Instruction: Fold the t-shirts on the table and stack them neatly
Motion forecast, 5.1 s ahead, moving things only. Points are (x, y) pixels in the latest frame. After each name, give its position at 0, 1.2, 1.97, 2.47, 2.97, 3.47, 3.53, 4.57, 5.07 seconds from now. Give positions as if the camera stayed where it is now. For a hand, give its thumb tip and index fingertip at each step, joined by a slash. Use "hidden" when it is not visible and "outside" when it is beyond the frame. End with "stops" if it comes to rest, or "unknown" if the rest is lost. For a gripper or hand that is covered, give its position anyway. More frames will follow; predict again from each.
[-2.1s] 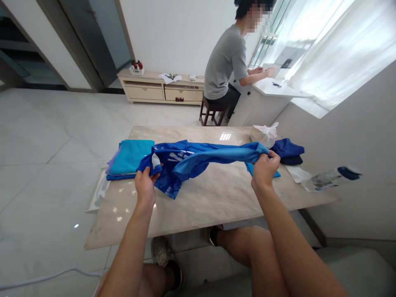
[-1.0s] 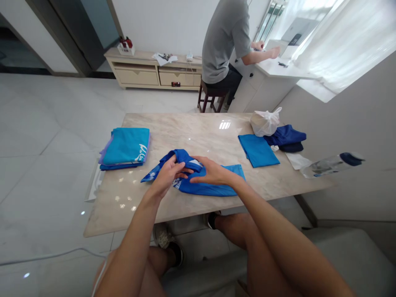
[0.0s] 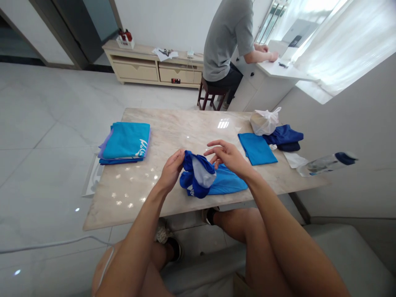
blue Yantai Marathon t-shirt: (207, 177) (186, 177) (209, 174) (246, 180) hidden (231, 226) (228, 223) (208, 179) (209, 188)
left hand: (190, 150)/(189, 159) (154, 143)/(159, 152) (175, 174)/(172, 176) (132, 187)/(116, 162) unknown
right hand: (210, 148)/(205, 148) (191, 185)/(196, 183) (241, 154)/(233, 146) (386, 125)/(356, 112) unknown

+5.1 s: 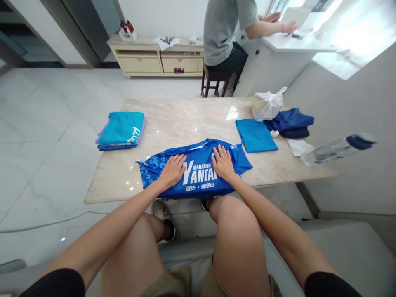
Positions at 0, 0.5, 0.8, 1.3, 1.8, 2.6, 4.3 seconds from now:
blue Yantai Marathon t-shirt: (198, 175) (195, 172) (195, 168) (192, 163) (193, 159) (193, 155) (191, 158)
left hand: (184, 165)/(187, 157) (183, 158)/(181, 147) (181, 152)/(180, 142) (179, 141)/(178, 132) (178, 130)/(178, 122) (177, 135)/(174, 125) (179, 147)/(181, 149)
right hand: (213, 157)/(213, 148) (208, 154)/(210, 144) (208, 149)/(211, 140) (203, 140)/(207, 131) (202, 129)/(204, 121) (206, 135)/(207, 125) (241, 131)/(243, 133)

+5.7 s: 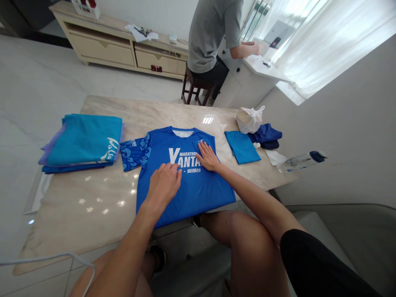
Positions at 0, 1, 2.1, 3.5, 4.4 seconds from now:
blue Yantai Marathon t-shirt: (185, 174) (187, 175) (192, 175) (193, 174) (190, 175)
left hand: (180, 169)/(178, 167) (189, 193)/(184, 176) (145, 165)/(136, 159) (181, 177)/(180, 162) (165, 169)/(163, 167)
right hand: (196, 153)/(197, 143) (201, 155)/(201, 144) (232, 165)/(229, 158) (229, 166)/(226, 161) (193, 150)/(193, 148)

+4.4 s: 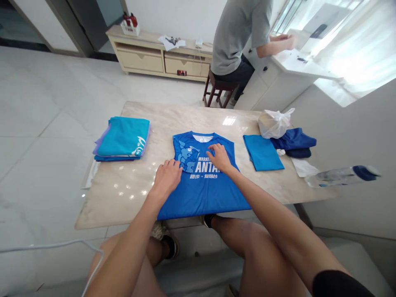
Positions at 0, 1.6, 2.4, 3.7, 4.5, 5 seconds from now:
left hand: (180, 167)/(179, 166) (151, 144)/(151, 140) (181, 146)/(176, 145) (176, 166)/(176, 166) (159, 167)/(161, 166) (164, 166)/(165, 165)
right hand: (208, 151)/(208, 150) (182, 207)/(185, 198) (187, 194)/(192, 187) (209, 181)/(208, 179) (191, 150)/(195, 149) (196, 146)/(198, 149)

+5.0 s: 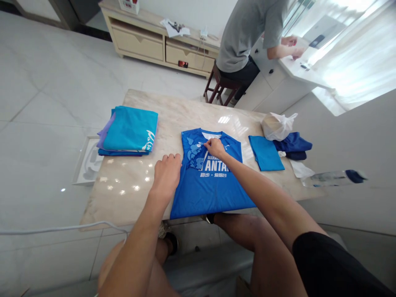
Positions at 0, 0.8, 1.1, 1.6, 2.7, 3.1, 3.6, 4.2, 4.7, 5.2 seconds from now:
left hand: (179, 163)/(178, 162) (203, 177)/(206, 166) (209, 168)/(207, 156) (212, 161)/(206, 150) (204, 171)/(202, 163) (202, 175)/(201, 164) (207, 169)/(206, 158) (209, 160)/(204, 150) (212, 161)/(207, 148) (194, 208)/(188, 191)
right hand: (206, 143)/(206, 147) (215, 182)/(215, 177) (226, 182)/(226, 179) (230, 183)/(229, 178) (233, 172)/(230, 166) (230, 176)/(229, 170) (225, 181)/(223, 175) (229, 184)/(225, 176) (224, 184)/(221, 176) (235, 174)/(232, 170)

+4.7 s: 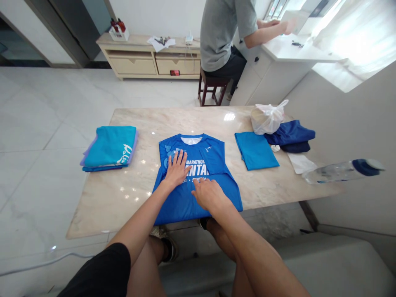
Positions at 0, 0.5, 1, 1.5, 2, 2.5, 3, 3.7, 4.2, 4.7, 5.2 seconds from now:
left hand: (190, 166)/(186, 154) (160, 217)/(157, 200) (107, 287)/(108, 258) outside/(116, 267) outside (232, 294)/(232, 263) outside (168, 206)/(169, 191) (171, 194)/(168, 180) (170, 195)/(167, 180) (169, 190)/(166, 178)
right hand: (193, 190)/(194, 182) (206, 179)/(208, 174) (244, 293)/(238, 255) outside outside outside outside unknown

